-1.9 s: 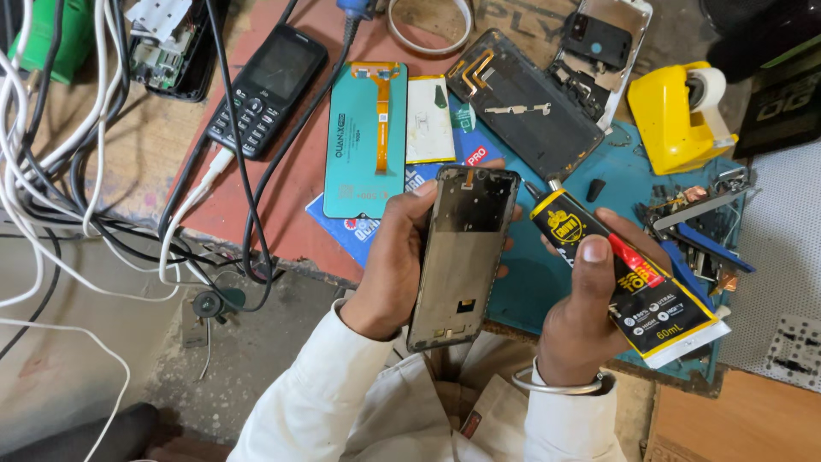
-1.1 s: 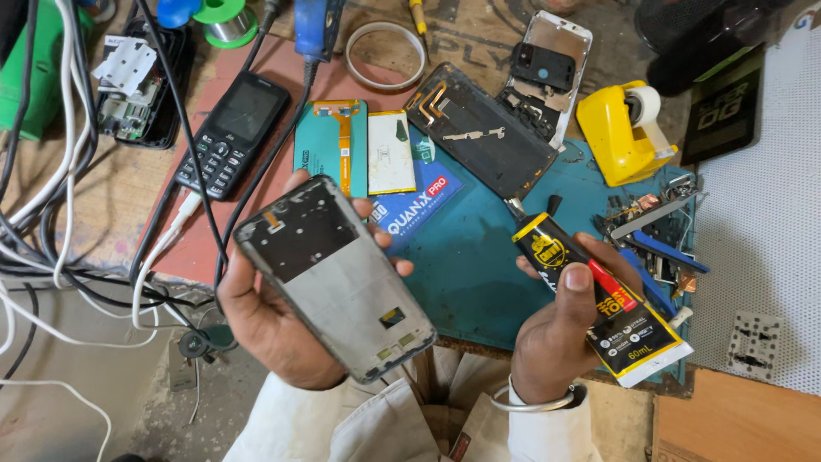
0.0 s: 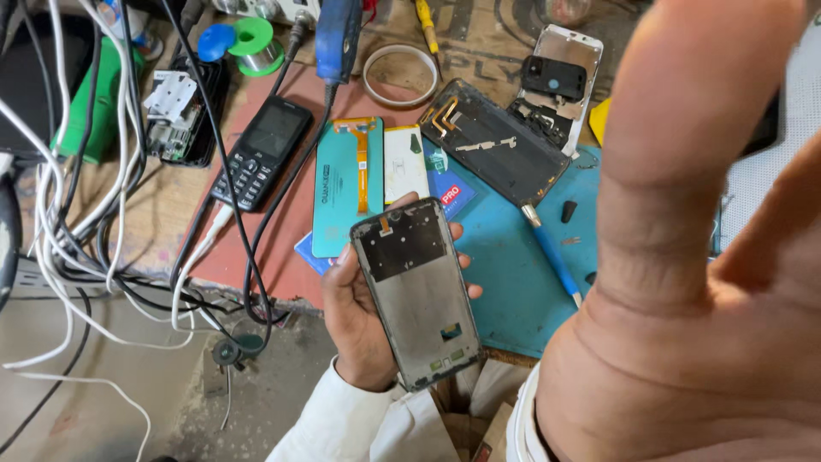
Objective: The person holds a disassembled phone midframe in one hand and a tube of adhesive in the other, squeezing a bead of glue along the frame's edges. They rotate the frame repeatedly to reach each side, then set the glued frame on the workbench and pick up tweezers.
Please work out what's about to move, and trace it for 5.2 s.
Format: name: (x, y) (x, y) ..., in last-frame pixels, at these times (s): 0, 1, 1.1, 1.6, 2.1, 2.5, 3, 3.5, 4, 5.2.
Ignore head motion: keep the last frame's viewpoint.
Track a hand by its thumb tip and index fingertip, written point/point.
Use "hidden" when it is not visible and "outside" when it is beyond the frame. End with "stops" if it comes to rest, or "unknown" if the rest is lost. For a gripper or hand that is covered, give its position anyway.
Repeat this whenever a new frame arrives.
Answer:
grey phone midframe: (416, 293) (338, 289) (357, 292) (419, 298) (421, 297) (429, 309) stops
black and yellow glue tube: hidden (694, 280) (660, 273) (590, 292) (552, 272) (555, 227) (568, 262) (559, 258) (549, 261) (620, 282)
left hand: (339, 244)/(405, 192) (238, 274)/(310, 199) (261, 266)/(329, 197) (335, 247)/(403, 201) (338, 235)/(406, 196) (352, 225)/(423, 203) (349, 226)/(419, 204) (357, 227)/(430, 207) (355, 228)/(428, 208) (372, 218)/(460, 223)
right hand: (739, 370)/(732, 186) (721, 347)/(709, 240) (694, 322)/(672, 229) (576, 278)/(585, 237) (527, 255)/(548, 220) (542, 228)/(562, 174) (545, 248)/(575, 208) (535, 246)/(558, 204) (523, 250)/(550, 214) (584, 260)/(611, 243)

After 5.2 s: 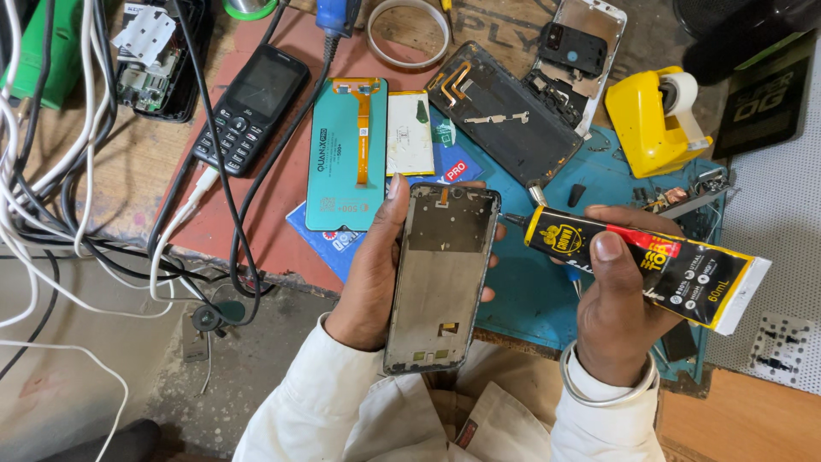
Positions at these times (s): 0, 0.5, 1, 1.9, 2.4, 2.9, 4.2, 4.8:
black and yellow glue tube: (641, 263) (641, 266) (638, 271) (591, 267) (659, 274) (644, 269) (639, 276) (638, 281)
right hand: (606, 239)/(634, 224) (608, 239)/(637, 229) (610, 245)/(629, 233) (565, 266)/(598, 218) (636, 248)/(648, 238) (608, 240)/(621, 225) (605, 253)/(626, 241) (601, 255)/(673, 238)

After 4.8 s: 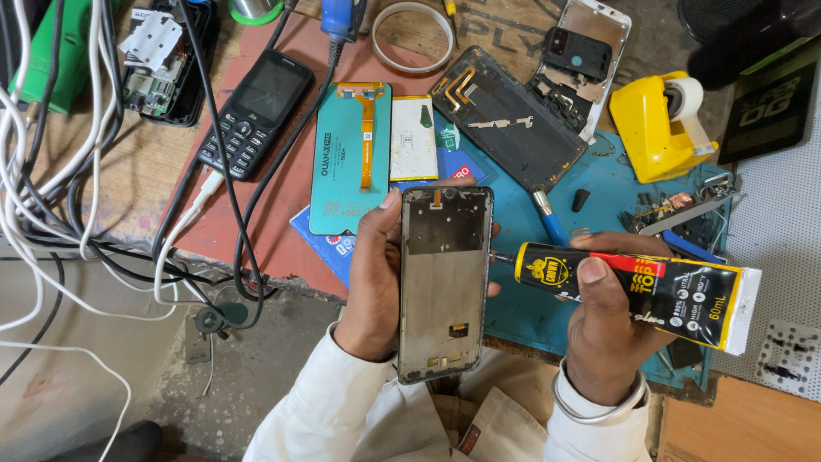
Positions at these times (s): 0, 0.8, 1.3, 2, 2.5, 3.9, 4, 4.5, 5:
black and yellow glue tube: (632, 287) (639, 298) (596, 263) (639, 314) (625, 304) (628, 319) (628, 319) (628, 317) (628, 312)
left hand: (386, 193)/(467, 184) (385, 193)/(468, 183) (385, 192)/(464, 192) (391, 186)/(477, 198) (390, 189)/(471, 192) (389, 193)/(464, 186) (389, 192)/(464, 186) (389, 191)/(468, 192) (391, 192)/(472, 193)
right hand: (595, 261)/(668, 244) (610, 267)/(639, 255) (571, 255)/(598, 212) (605, 292)/(641, 274) (594, 276)/(635, 269) (589, 290)/(632, 283) (589, 291)/(631, 284) (589, 289)/(636, 282) (592, 284)/(645, 277)

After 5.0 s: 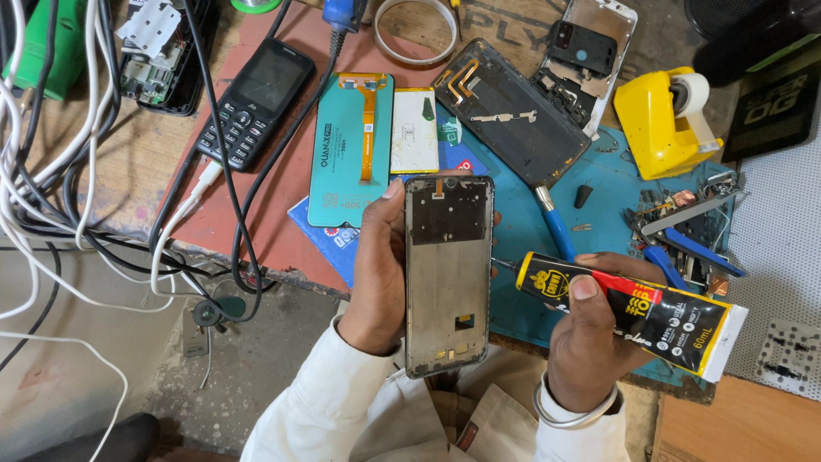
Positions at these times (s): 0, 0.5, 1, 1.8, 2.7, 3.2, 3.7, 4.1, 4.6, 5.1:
black and yellow glue tube: (626, 308) (635, 305) (608, 296) (647, 323) (626, 340) (649, 348) (605, 326) (649, 361) (629, 346) (628, 349)
right hand: (591, 279)/(644, 273) (607, 272)/(630, 259) (585, 298)/(621, 242) (613, 305)/(629, 277) (586, 312)/(608, 294) (619, 323)/(620, 307) (586, 324)/(603, 278) (607, 338)/(629, 310) (592, 318)/(618, 300) (589, 324)/(613, 310)

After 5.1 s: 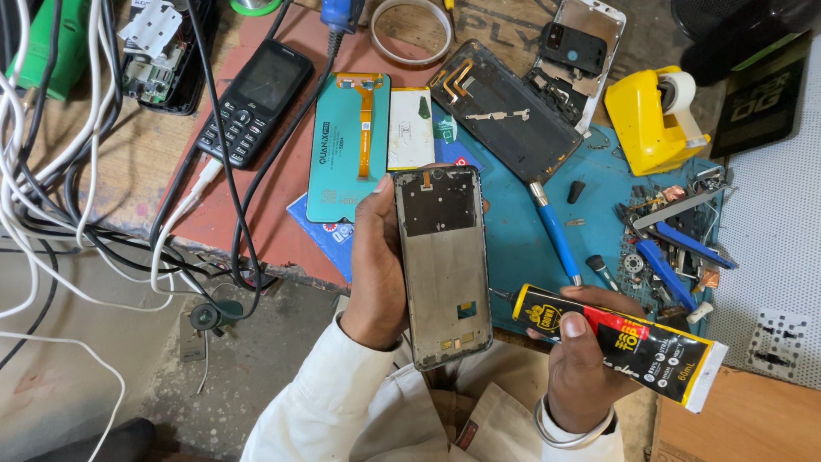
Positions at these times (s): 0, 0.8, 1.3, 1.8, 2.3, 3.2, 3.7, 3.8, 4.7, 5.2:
black and yellow glue tube: (614, 340) (615, 345) (617, 347) (614, 340) (616, 341) (620, 352) (621, 350) (622, 353) (621, 357) (593, 407)
right hand: (575, 315)/(599, 302) (576, 321)/(610, 307) (578, 320)/(611, 311) (574, 317)/(601, 300) (576, 318)/(595, 304) (580, 329)/(613, 315) (579, 325)/(620, 311) (582, 329)/(613, 314) (579, 334)/(605, 319) (573, 416)/(548, 385)

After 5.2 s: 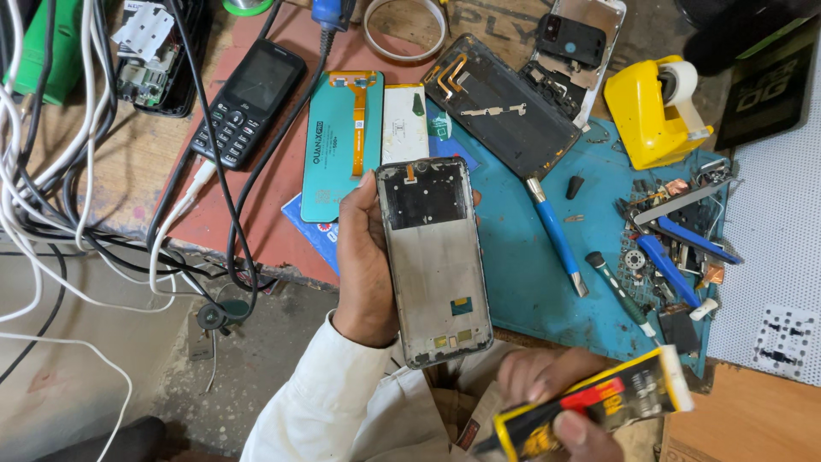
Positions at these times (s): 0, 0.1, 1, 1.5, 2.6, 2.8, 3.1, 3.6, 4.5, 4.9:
grey phone midframe: (434, 262) (444, 266) (450, 183) (451, 179) (452, 176) (448, 177) (441, 177) (394, 171) stops
black and yellow glue tube: (588, 408) (557, 415) (647, 313) (629, 313) (634, 325) (630, 326) (624, 333) (599, 337) (597, 339) (593, 340)
left hand: (367, 173)/(451, 171) (375, 179)/(460, 177) (394, 158)/(476, 153) (394, 155)/(476, 151) (393, 154)/(475, 150) (392, 154)/(474, 150) (378, 156)/(468, 148) (328, 186)/(418, 147) stops
right hand: (566, 418)/(542, 386) (534, 443)/(510, 407) (604, 285)/(621, 272) (582, 285)/(599, 269) (587, 298)/(612, 291) (580, 298)/(610, 291) (579, 303)/(600, 293) (564, 308)/(591, 291) (557, 313)/(583, 295) (554, 311)/(577, 296)

